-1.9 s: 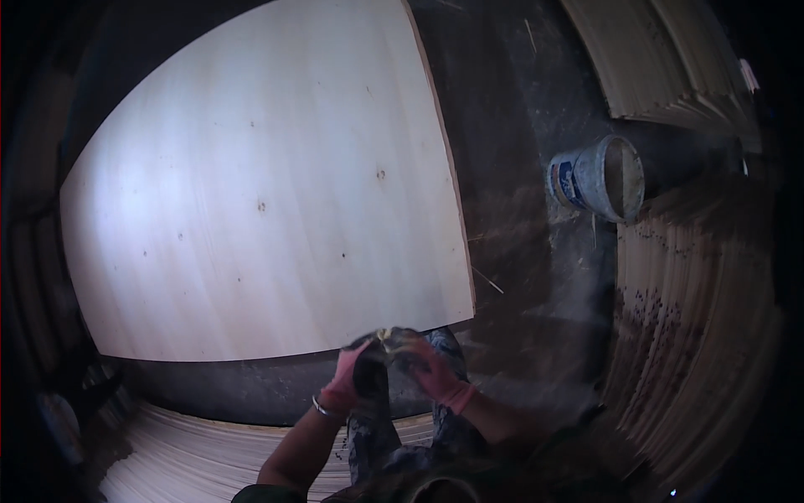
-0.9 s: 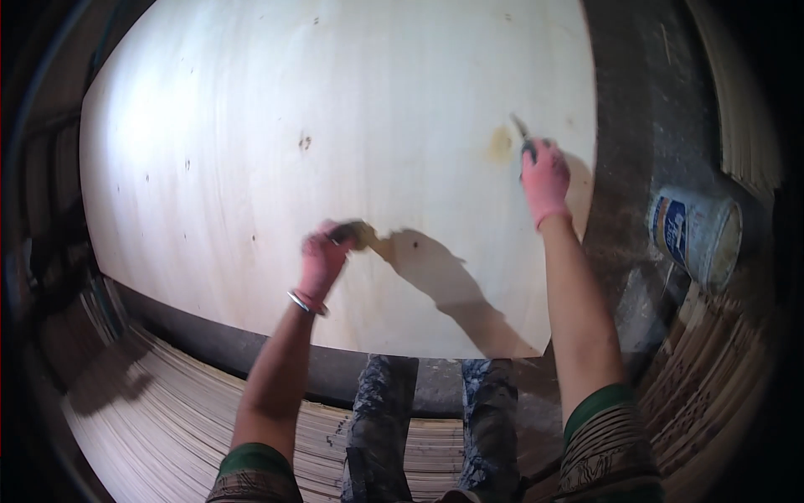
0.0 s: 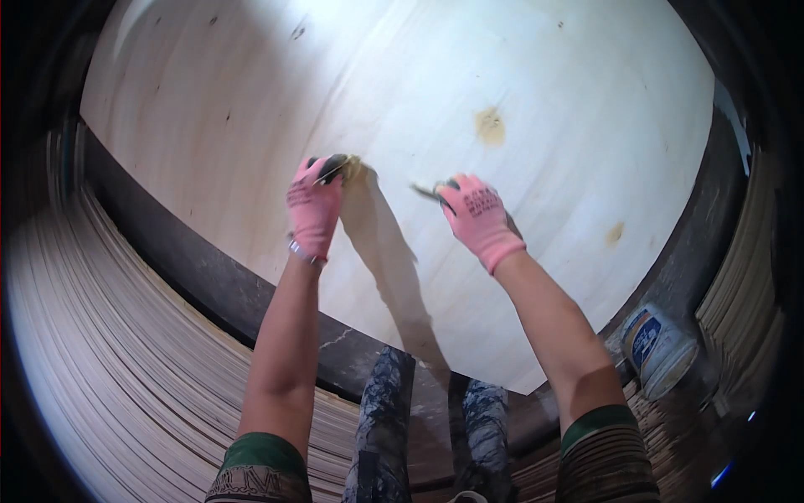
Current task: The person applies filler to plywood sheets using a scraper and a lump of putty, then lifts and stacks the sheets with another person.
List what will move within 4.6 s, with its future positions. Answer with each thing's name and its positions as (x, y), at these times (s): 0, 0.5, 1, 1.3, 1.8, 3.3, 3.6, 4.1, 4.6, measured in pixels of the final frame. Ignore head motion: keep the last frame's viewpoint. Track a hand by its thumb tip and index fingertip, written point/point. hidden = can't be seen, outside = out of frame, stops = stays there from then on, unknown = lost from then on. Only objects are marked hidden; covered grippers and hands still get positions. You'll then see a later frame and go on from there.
scraper with lump of yellow putty: (344, 170) (455, 154) (465, 166) (268, 43) (282, 34) (452, 443) (470, 396) (523, 266) (286, 288)
narrow metal utility knife: (430, 192) (569, 95) (565, 109) (569, 115) (573, 115) hidden (529, 375) (500, 384) (456, 288)
left hand: (347, 180)/(345, 168) (445, 160)/(450, 148) (451, 166)/(455, 147) (263, 48)/(268, 45) (280, 44)/(282, 33) (458, 469)/(469, 456) (474, 390)/(474, 379) (512, 270)/(515, 267) (292, 287)/(292, 275)
right hand: (458, 196)/(455, 187) (574, 123)/(590, 107) (572, 135)/(588, 117) (575, 142)/(592, 123) (580, 142)/(597, 122) (481, 477)/(488, 465) (519, 397)/(521, 383) (497, 390)/(495, 383) (461, 303)/(467, 303)

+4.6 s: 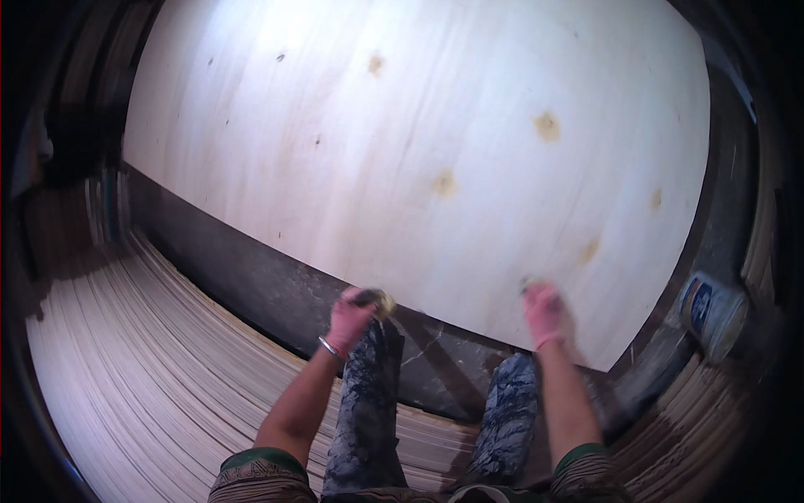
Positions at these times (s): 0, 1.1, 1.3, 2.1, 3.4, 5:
scraper with lump of yellow putty: (378, 302) (285, 65) (298, 66) (310, 247) (242, 131) hidden
narrow metal utility knife: (528, 284) (423, 76) (430, 77) (413, 52) (325, 122) hidden
left hand: (384, 300)/(382, 290) (278, 67)/(279, 67) (294, 72)/(297, 65) (313, 259)/(305, 247) (242, 134)/(240, 130) (301, 312)/(306, 294)
right hand: (533, 296)/(538, 296) (432, 93)/(438, 71) (440, 95)/(447, 73) (419, 63)/(427, 52) (337, 131)/(332, 109) (234, 300)/(228, 291)

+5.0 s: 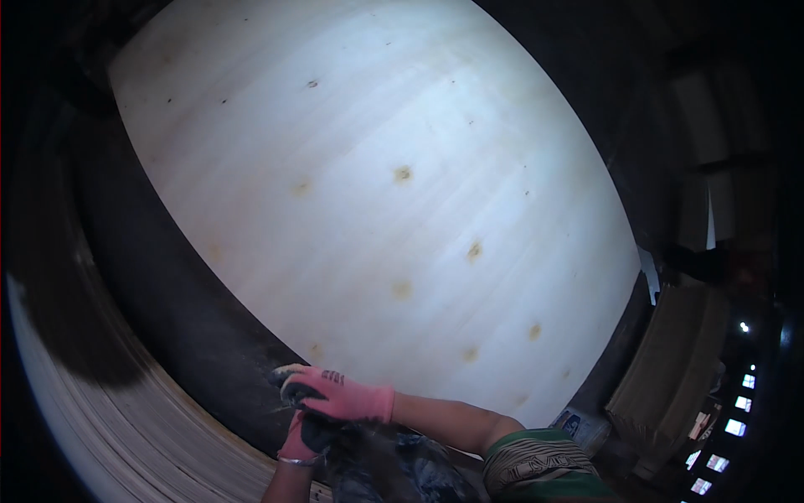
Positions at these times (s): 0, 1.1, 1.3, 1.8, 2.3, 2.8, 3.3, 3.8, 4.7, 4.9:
scraper with lump of yellow putty: hidden (310, 85) (327, 103) (207, 129) (243, 141) (199, 202) (210, 192) (189, 210) hidden hidden
narrow metal utility knife: hidden (425, 170) (432, 171) (434, 168) (438, 170) (452, 156) (231, 106) (295, 362) hidden hidden
left hand: (335, 407)/(340, 391) (309, 85)/(310, 80) (325, 109)/(327, 102) (205, 125)/(203, 123) (228, 136)/(223, 134) (190, 202)/(190, 208) (207, 196)/(201, 191) (190, 214)/(198, 208) unknown
right hand: (305, 398)/(288, 383) (435, 186)/(443, 170) (439, 188)/(447, 170) (441, 184)/(447, 166) (444, 184)/(449, 167) (458, 167)/(462, 156) (242, 107)/(244, 106) (327, 361)/(320, 357) unknown

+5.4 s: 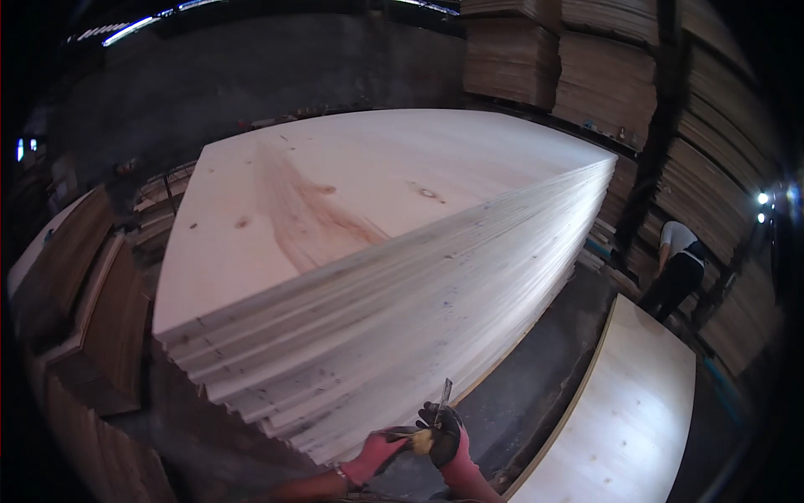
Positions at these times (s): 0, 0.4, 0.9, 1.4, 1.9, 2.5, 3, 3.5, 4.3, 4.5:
scraper with lump of yellow putty: (418, 440) (309, 458) (204, 424) (137, 292) (234, 147) (268, 153) (181, 188) (181, 196) (222, 148) (218, 149)
narrow metal utility knife: (443, 399) (456, 381) (369, 367) (181, 298) (145, 290) (100, 278) (298, 153) (212, 180) (280, 282) (251, 248)
left hand: (412, 439)/(414, 430) (300, 460)/(306, 452) (200, 424)/(210, 417) (133, 288)/(140, 284) (230, 142)/(237, 139) (263, 149)/(274, 143) (177, 191)/(182, 187) (177, 198)/(182, 193) (219, 137)/(219, 139) (218, 144)/(217, 138)
right hand: (452, 413)/(444, 405) (457, 393)/(448, 388) (322, 357)/(327, 332) (177, 320)/(194, 310) (219, 452)/(244, 446) (110, 281)/(101, 261) (294, 150)/(304, 151) (212, 179)/(216, 175) (236, 306)/(270, 309) (223, 268)/(244, 270)

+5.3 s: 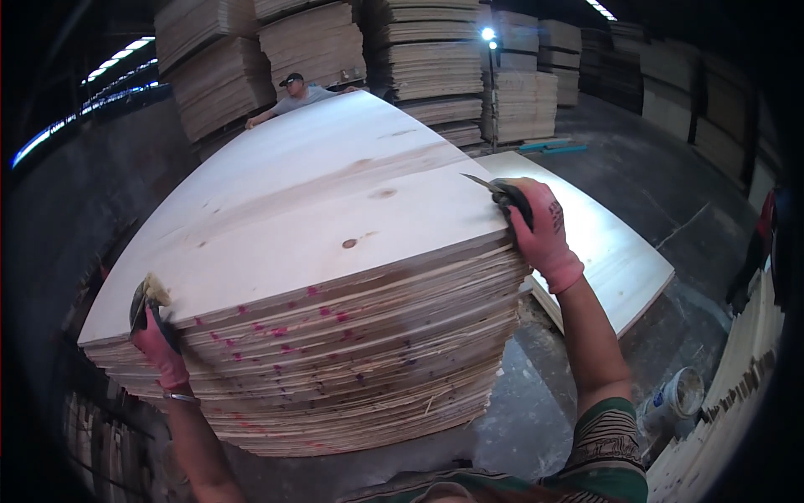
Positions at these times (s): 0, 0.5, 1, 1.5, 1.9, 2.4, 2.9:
scraper with lump of yellow putty: (151, 294) (125, 289) (153, 265) (184, 242) (210, 224) (237, 219) (255, 205)
narrow metal utility knife: (482, 184) (497, 162) (547, 128) (577, 105) (566, 99) stops
plywood sheet with a brown streak and knots: (308, 191) (330, 195) (354, 155) (392, 128) (405, 132) (416, 152) (381, 144)
left hand: (146, 302)/(144, 291) (137, 303)/(125, 297) unknown
right hand: (513, 205)/(510, 182) (517, 190)/(517, 165) (557, 153)/(557, 142) (580, 114)/(579, 108) (575, 113)/(573, 107) stops

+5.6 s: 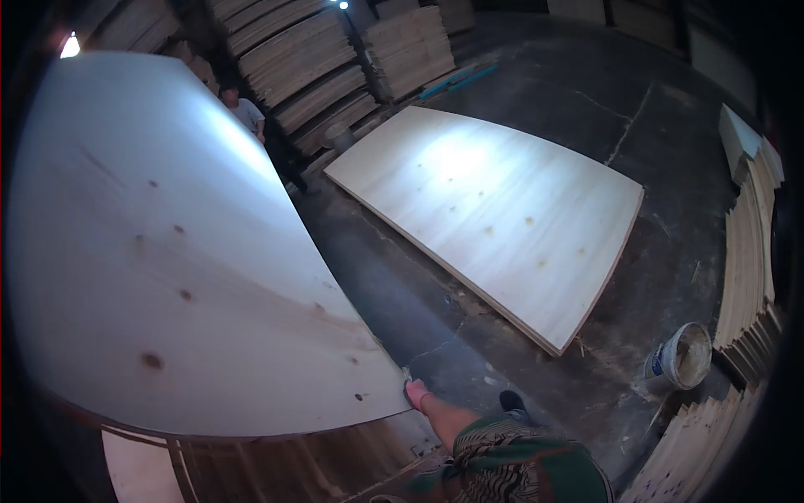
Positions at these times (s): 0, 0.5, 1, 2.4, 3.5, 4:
scraper with lump of yellow putty: hidden hidden (257, 250) (449, 249) (432, 376) (416, 298)
narrow metal utility knife: (407, 375) (509, 382) (588, 377) (566, 232) (414, 336) (459, 244)
plywood sheet with a brown streak and knots: (163, 239) (446, 105) (490, 207) stops
right hand: (407, 380)/(410, 383) (489, 352)/(484, 354) (581, 382)/(578, 381) (571, 236)/(564, 239) (437, 348)/(422, 355) (469, 243)/(462, 248)

